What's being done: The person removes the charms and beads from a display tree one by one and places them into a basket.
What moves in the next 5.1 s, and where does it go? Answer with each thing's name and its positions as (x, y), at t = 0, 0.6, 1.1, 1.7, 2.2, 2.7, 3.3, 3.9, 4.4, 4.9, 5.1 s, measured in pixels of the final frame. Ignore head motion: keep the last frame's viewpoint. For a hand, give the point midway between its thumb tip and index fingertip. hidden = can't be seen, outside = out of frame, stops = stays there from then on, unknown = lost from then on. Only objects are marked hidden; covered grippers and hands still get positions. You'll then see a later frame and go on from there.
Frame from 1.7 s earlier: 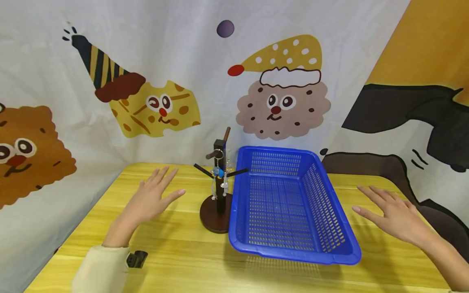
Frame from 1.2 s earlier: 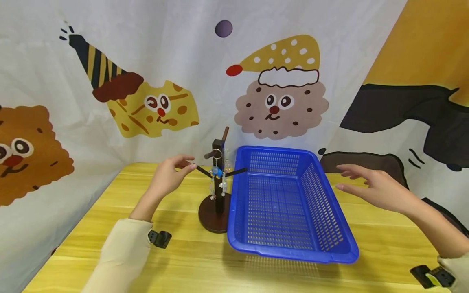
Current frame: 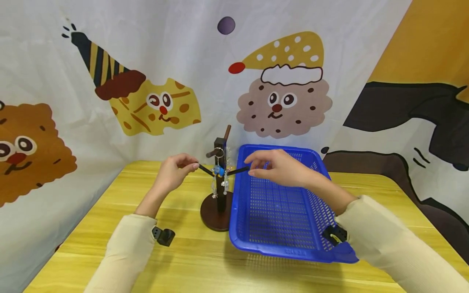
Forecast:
blue charm keyring: (220, 168) (220, 168) (220, 168) (221, 167) (215, 173) (208, 175) (225, 177) (258, 173) (264, 183) (263, 192) (263, 194)
right hand: (249, 170) (226, 159) (224, 159) (224, 159) (220, 162) (216, 165) (235, 165) (267, 164) (272, 173) (269, 183) (269, 186)

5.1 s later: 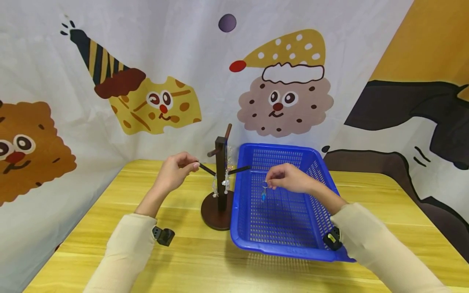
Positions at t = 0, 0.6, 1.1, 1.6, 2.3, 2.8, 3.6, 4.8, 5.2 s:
clear bead bracelet: (226, 182) (226, 182) (226, 182) (226, 182) (226, 182) (226, 182) (226, 185) (239, 180) (247, 176)
right hand: (270, 185) (269, 179) (267, 173) (257, 173) (233, 187) (229, 189) (226, 189) (241, 183) (250, 178)

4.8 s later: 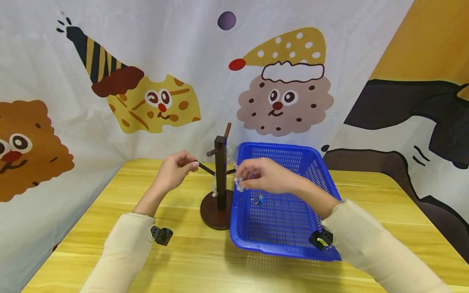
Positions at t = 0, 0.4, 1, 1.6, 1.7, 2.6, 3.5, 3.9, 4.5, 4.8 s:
clear bead bracelet: (239, 180) (247, 176) (255, 172) (267, 171) (268, 171) (272, 185) (267, 190) (263, 200) (259, 202) (259, 202)
right hand: (241, 183) (249, 178) (258, 169) (271, 167) (272, 168) (276, 180) (273, 188) (273, 187) (269, 176) (261, 171)

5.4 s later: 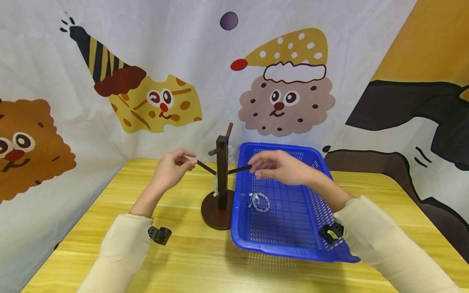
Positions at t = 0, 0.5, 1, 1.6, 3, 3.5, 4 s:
left hand: (197, 160) (209, 156) (217, 155) (210, 152) (191, 138) (192, 133) (192, 133)
right hand: (253, 171) (253, 171) (253, 172) (252, 175) (232, 192) (222, 193) (223, 190)

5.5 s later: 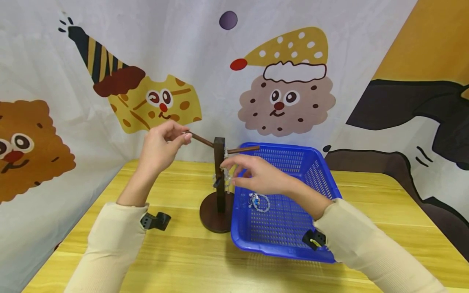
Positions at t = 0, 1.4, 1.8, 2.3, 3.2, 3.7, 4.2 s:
bead bracelet with gold charm: (227, 165) (247, 163) (256, 160) (267, 157) (278, 165) (277, 181) (270, 207)
right hand: (227, 175) (248, 165) (258, 161) (269, 155) (282, 163) (280, 176) (277, 184)

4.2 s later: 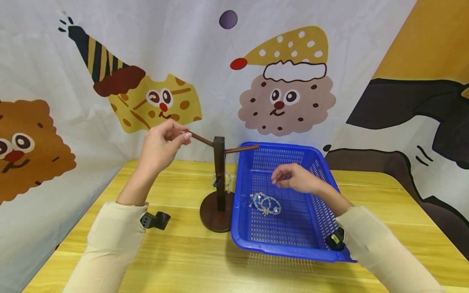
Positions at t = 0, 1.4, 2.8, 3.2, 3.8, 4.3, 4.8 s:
left hand: (190, 133) (191, 133) (219, 185) (218, 186) (206, 178) (200, 172) (199, 166)
right hand: (277, 184) (264, 153) (263, 154) (263, 155) (258, 163) (249, 170) (239, 176)

